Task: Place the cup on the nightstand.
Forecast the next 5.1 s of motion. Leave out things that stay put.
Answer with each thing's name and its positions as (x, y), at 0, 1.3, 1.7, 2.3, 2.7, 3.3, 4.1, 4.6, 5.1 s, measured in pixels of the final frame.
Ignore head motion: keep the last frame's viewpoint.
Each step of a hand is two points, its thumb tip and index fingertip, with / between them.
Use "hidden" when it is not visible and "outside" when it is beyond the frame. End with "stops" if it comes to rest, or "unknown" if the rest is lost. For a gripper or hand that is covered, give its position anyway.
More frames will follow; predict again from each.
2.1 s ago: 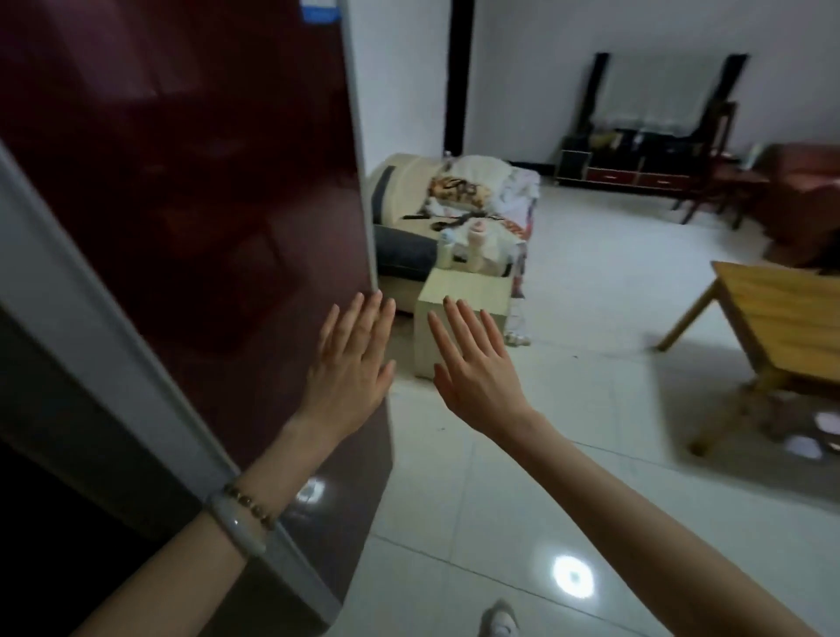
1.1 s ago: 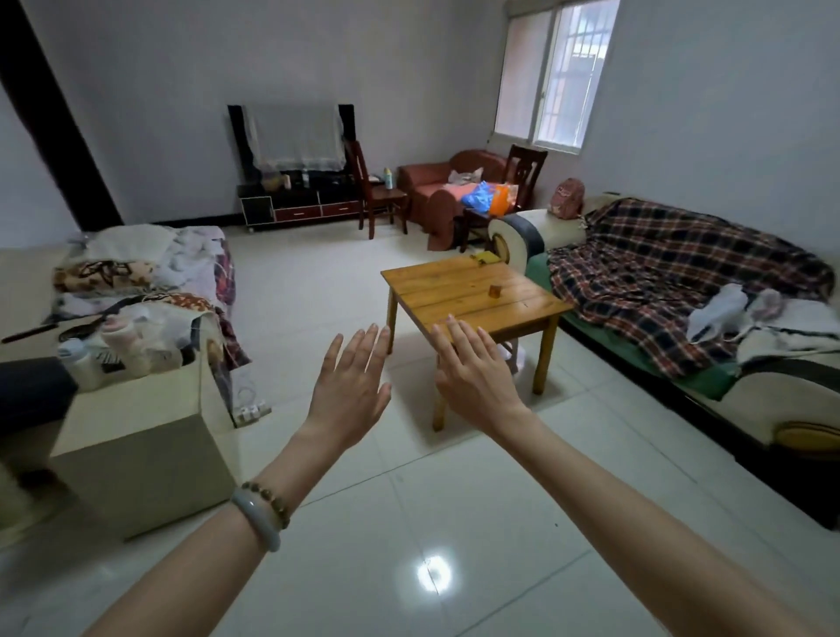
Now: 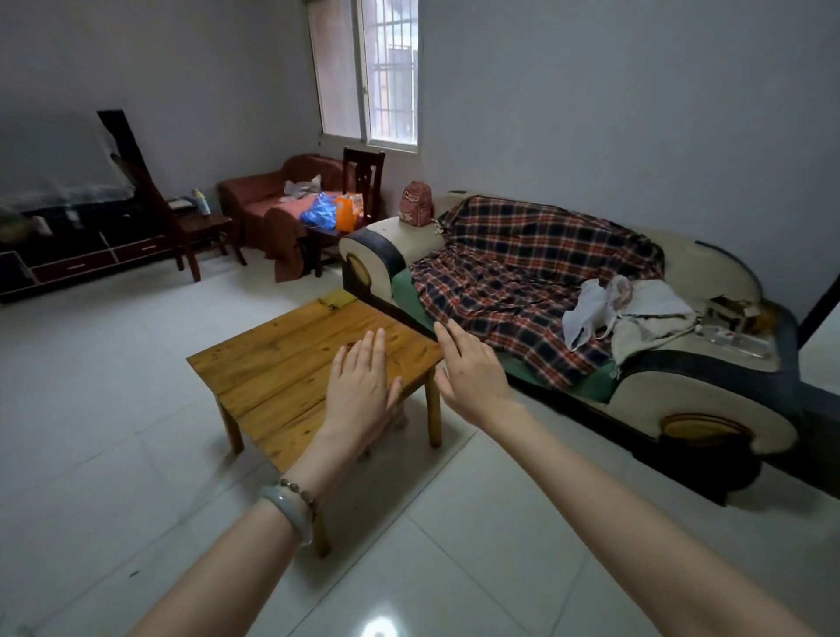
clear plastic cup of tea: (354, 350) (354, 350) (354, 350) (354, 350) (354, 350) (353, 350) (324, 305) (286, 334) (169, 488)
left hand: (400, 374)/(378, 331) (384, 246)/(367, 230) (352, 222)/(335, 210) (336, 269)/(316, 264) (360, 324)/(334, 319) (363, 342)/(345, 346) (340, 295)/(317, 299) (303, 316)/(279, 315) (208, 446)/(146, 480)
right hand: (437, 368)/(439, 324) (410, 242)/(405, 230) (375, 213)/(371, 205) (356, 255)/(349, 249) (365, 311)/(355, 307) (363, 344)/(354, 342) (336, 295)/(320, 296) (300, 313)/(278, 322) (199, 434)/(157, 463)

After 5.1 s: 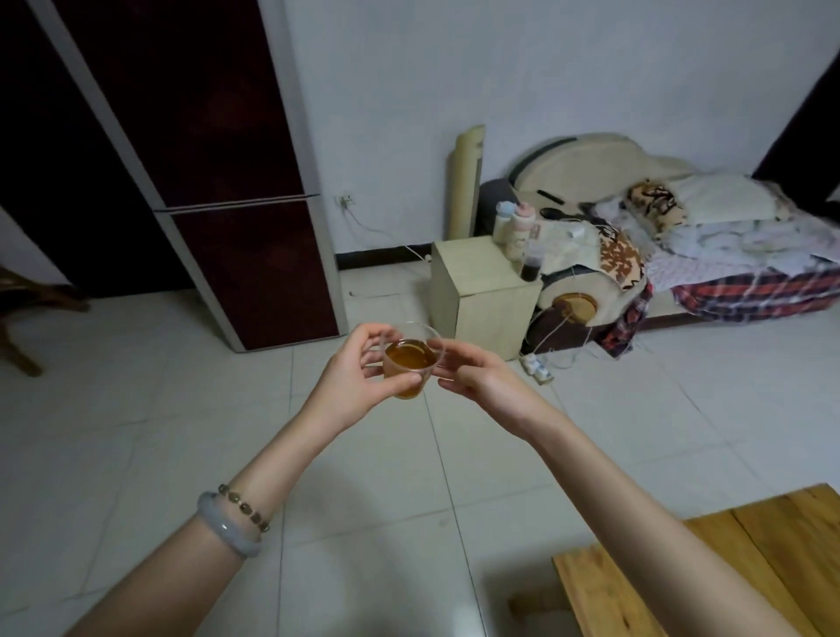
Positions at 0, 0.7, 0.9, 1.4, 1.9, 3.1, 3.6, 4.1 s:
clear plastic cup of tea: (409, 359) (339, 214) (343, 191) (345, 146) (362, 130) (469, 154) (481, 206) (481, 243)
left hand: (417, 380)/(397, 332) (345, 222)/(332, 196) (347, 197)/(336, 175) (347, 153)/(342, 136) (361, 143)/(363, 125) (463, 162)/(477, 153) (473, 215)/(487, 208) (475, 250)/(486, 247)
right hand: (454, 382)/(425, 346) (371, 210)/(348, 202) (372, 189)/(353, 186) (364, 151)/(353, 148) (373, 138)/(367, 130) (471, 171)/(476, 165) (479, 219)/(488, 217) (479, 255)/(486, 254)

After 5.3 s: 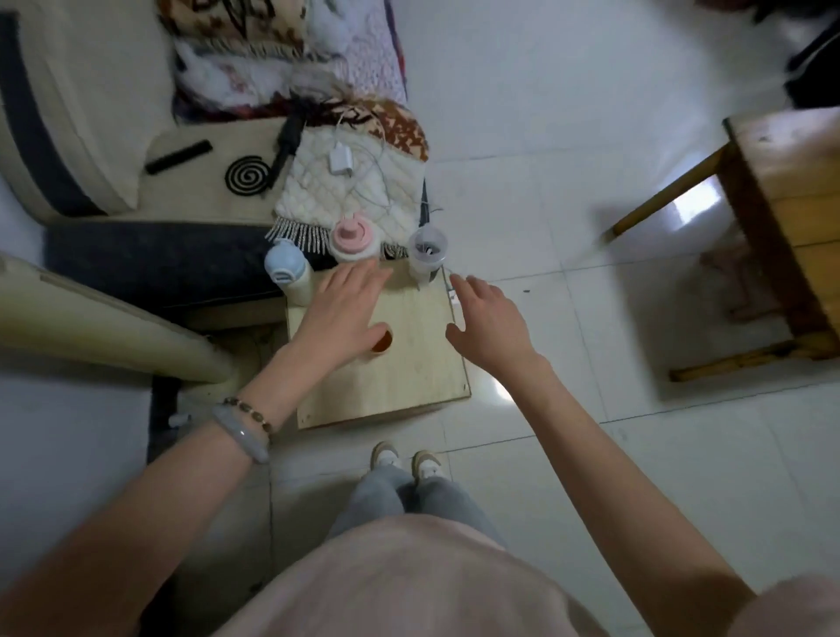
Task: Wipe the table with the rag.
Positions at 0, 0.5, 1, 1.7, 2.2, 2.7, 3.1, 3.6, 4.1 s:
left hand: (389, 321)/(389, 261) (593, 335)/(640, 271) outside outside outside outside outside outside outside
right hand: (452, 323)/(454, 276) (700, 372)/(749, 317) outside outside outside outside outside outside outside

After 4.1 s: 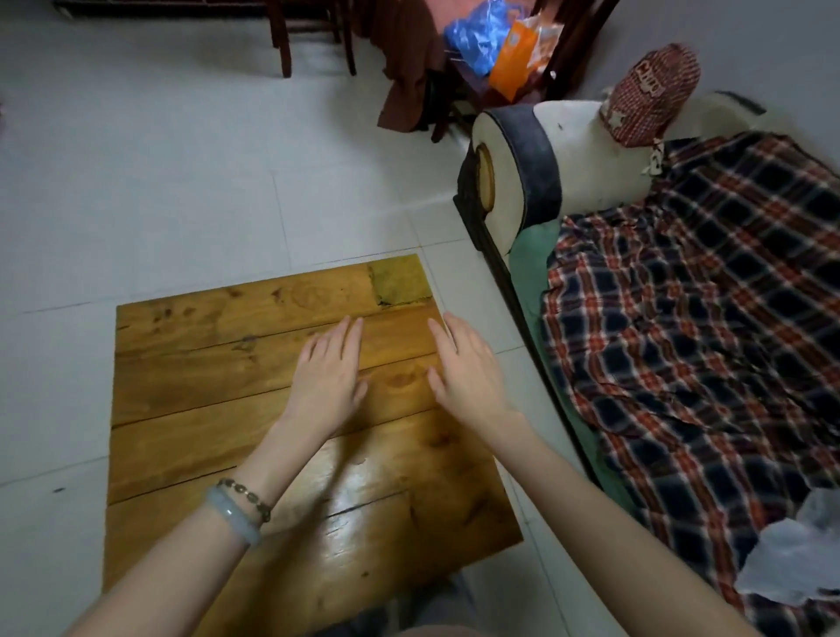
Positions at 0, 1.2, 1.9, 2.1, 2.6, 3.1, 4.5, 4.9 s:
yellow-green rag: (399, 280) (397, 279) (401, 338) (405, 352) (414, 422) (360, 477) (362, 477) (326, 442)
left hand: (361, 395)/(353, 331) (346, 348)/(337, 314) (368, 416)/(345, 391) (363, 439)/(340, 411) (359, 543)/(302, 492) (355, 546)/(296, 503) (359, 549)/(285, 508) (360, 547)/(286, 506)
right hand: (432, 369)/(435, 322) (375, 284)/(382, 262) (388, 348)/(376, 332) (392, 364)/(379, 346) (395, 433)/(388, 409) (346, 502)/(329, 476) (345, 502)/(330, 477) (308, 458)/(299, 434)

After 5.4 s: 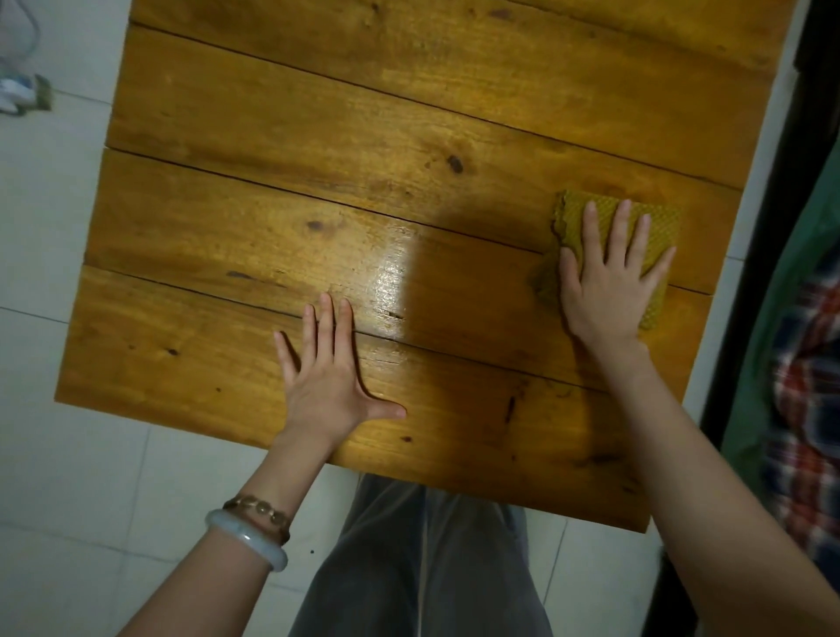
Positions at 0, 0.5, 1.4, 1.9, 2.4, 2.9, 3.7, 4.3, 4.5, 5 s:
yellow-green rag: (612, 257) (409, 302) (437, 356) (550, 374) (418, 342) (518, 266) (493, 358) (564, 269) (620, 181) outside
left hand: (414, 409)/(336, 293) (386, 420)/(318, 313) (387, 436)/(345, 320) (390, 437)/(345, 317) (390, 435)/(346, 321) (390, 437)/(341, 316) (463, 319)/(431, 311) (530, 248)/(513, 256) (586, 156)/(569, 155) outside
right hand: (564, 250)/(590, 208) (366, 313)/(377, 264) (390, 360)/(410, 310) (505, 381)/(525, 332) (368, 352)/(386, 296) (470, 269)/(497, 225) (544, 342)/(551, 338) (623, 256)/(630, 250) (686, 169)/(691, 164) outside

